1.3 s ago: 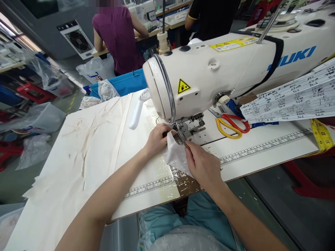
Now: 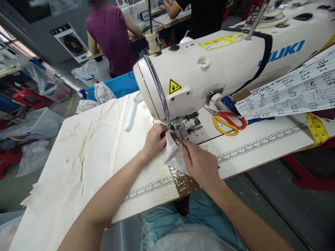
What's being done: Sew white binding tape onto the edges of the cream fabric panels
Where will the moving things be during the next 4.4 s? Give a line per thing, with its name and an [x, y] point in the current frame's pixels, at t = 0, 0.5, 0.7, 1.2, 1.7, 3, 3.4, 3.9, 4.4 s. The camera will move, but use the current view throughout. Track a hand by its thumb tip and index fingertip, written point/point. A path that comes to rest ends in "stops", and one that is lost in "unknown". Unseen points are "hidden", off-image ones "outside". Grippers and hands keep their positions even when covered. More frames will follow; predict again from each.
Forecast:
wooden-handled awl: [183, 144] [197, 175] [203, 181] [201, 174] [197, 167] [187, 159] [198, 159] [207, 160] [209, 158]
sheer cream fabric panel: [174, 152] [181, 166] [185, 172] [187, 172] [186, 167] [173, 152] [175, 147] [166, 136] [161, 132]
left hand: [170, 131]/[167, 135] [169, 141]/[176, 139] [173, 145]/[177, 138] [175, 148]/[177, 136] [177, 152]/[178, 138] [169, 146]/[175, 137] [178, 152]/[179, 140] [179, 156]/[179, 142] [180, 156]/[180, 143]
right hand: [185, 147]/[182, 142] [198, 177]/[194, 171] [206, 187]/[200, 181] [206, 181]/[199, 172] [203, 171]/[197, 166] [189, 162]/[185, 160] [199, 165]/[195, 160] [206, 165]/[202, 160] [206, 165]/[203, 158]

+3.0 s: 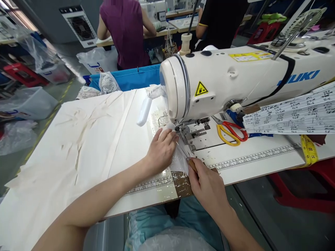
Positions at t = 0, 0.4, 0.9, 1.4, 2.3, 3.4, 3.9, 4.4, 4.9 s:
wooden-handled awl: [189, 161] [201, 163] [210, 165] [212, 164] [183, 153] [178, 165] [160, 159] [142, 153] [212, 194]
sheer cream fabric panel: [177, 152] [180, 148] [172, 136] [168, 131] [166, 125] [164, 121] stops
sheer cream fabric panel: hidden hidden hidden hidden hidden hidden [79, 168] [125, 154] [167, 172]
left hand: [172, 146]/[179, 138] [180, 153]/[182, 142] [181, 157]/[183, 144] [182, 158]/[183, 145] [177, 147]/[179, 139] [152, 155]/[161, 148] [55, 181]/[62, 182] [157, 187]/[155, 188] [144, 160]/[146, 158]
right hand: [193, 164]/[188, 162] [201, 169]/[198, 163] [208, 169]/[204, 164] [209, 170]/[205, 162] [182, 157]/[179, 152] [181, 177]/[176, 159] unknown

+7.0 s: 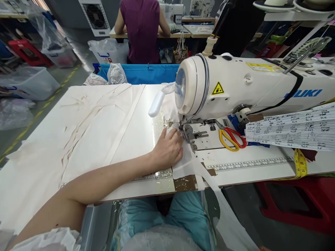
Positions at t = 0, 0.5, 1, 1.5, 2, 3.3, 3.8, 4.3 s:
wooden-handled awl: hidden hidden [233, 217] [208, 198] [205, 194] [217, 193] [223, 184] [193, 149]
sheer cream fabric panel: [202, 172] [204, 173] [200, 172] [189, 178] [188, 173] [195, 168] [197, 178] [183, 144]
left hand: [183, 148]/[183, 139] [183, 150]/[184, 140] [185, 150]/[184, 140] [178, 143]/[181, 138] [177, 141]/[181, 136] [183, 146]/[182, 140] [181, 135]/[183, 137] [180, 134]/[179, 136]

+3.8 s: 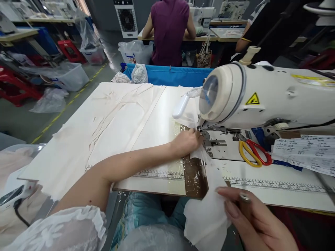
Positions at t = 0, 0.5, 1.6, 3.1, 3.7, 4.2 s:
wooden-handled awl: [244, 199] [209, 157] [207, 155] stops
sheer cream fabric panel: [211, 187] [199, 149] [198, 147] stops
right hand: [222, 200]/[213, 187] [213, 163]/[209, 153] [211, 160]/[206, 152] stops

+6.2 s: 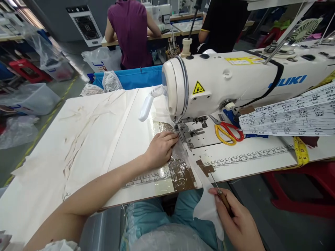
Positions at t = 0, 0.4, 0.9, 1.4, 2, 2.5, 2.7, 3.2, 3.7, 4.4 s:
wooden-handled awl: [220, 193] [206, 187] [203, 177] [199, 166] [193, 154] [189, 154] [180, 156] [192, 153] [187, 145] [185, 144]
sheer cream fabric panel: [199, 178] [193, 178] [189, 177] [186, 171] [182, 166] [180, 165] [175, 169] [178, 156] [175, 150] [175, 149]
left hand: [171, 145]/[181, 140] [170, 144]/[180, 138] [172, 139]/[180, 137] [171, 139]/[178, 136] [172, 142]/[179, 139] [172, 141]/[177, 134] [176, 141]/[176, 137] [174, 130]/[175, 134] stops
right hand: [216, 196]/[208, 191] [204, 192]/[195, 188] [198, 183]/[192, 177] [196, 170]/[191, 167] [192, 157]/[186, 154] [187, 158]/[182, 153] [178, 162]/[172, 154] [189, 159]/[188, 151] [188, 150]/[185, 144] [187, 148]/[184, 142]

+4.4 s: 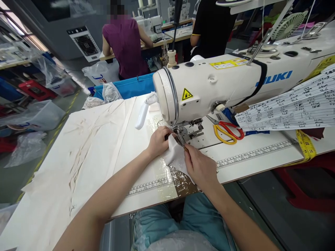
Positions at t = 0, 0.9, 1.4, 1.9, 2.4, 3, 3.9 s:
wooden-handled awl: [185, 147] [185, 146] [201, 181] [206, 183] [201, 171] [192, 165] [186, 162]
sheer cream fabric panel: [175, 153] [175, 153] [183, 170] [189, 174] [188, 171] [185, 166] [176, 155]
left hand: [174, 135]/[173, 136] [170, 135]/[175, 136] [173, 145]/[178, 142] [174, 150]/[181, 141] [177, 152]/[181, 141] [180, 158]/[184, 145] [172, 149]/[178, 140]
right hand: [187, 152]/[184, 145] [187, 151]/[184, 144] [203, 184]/[199, 178] [211, 187]/[206, 183] [206, 177]/[200, 170] [198, 169]/[192, 166] [190, 165]/[186, 166]

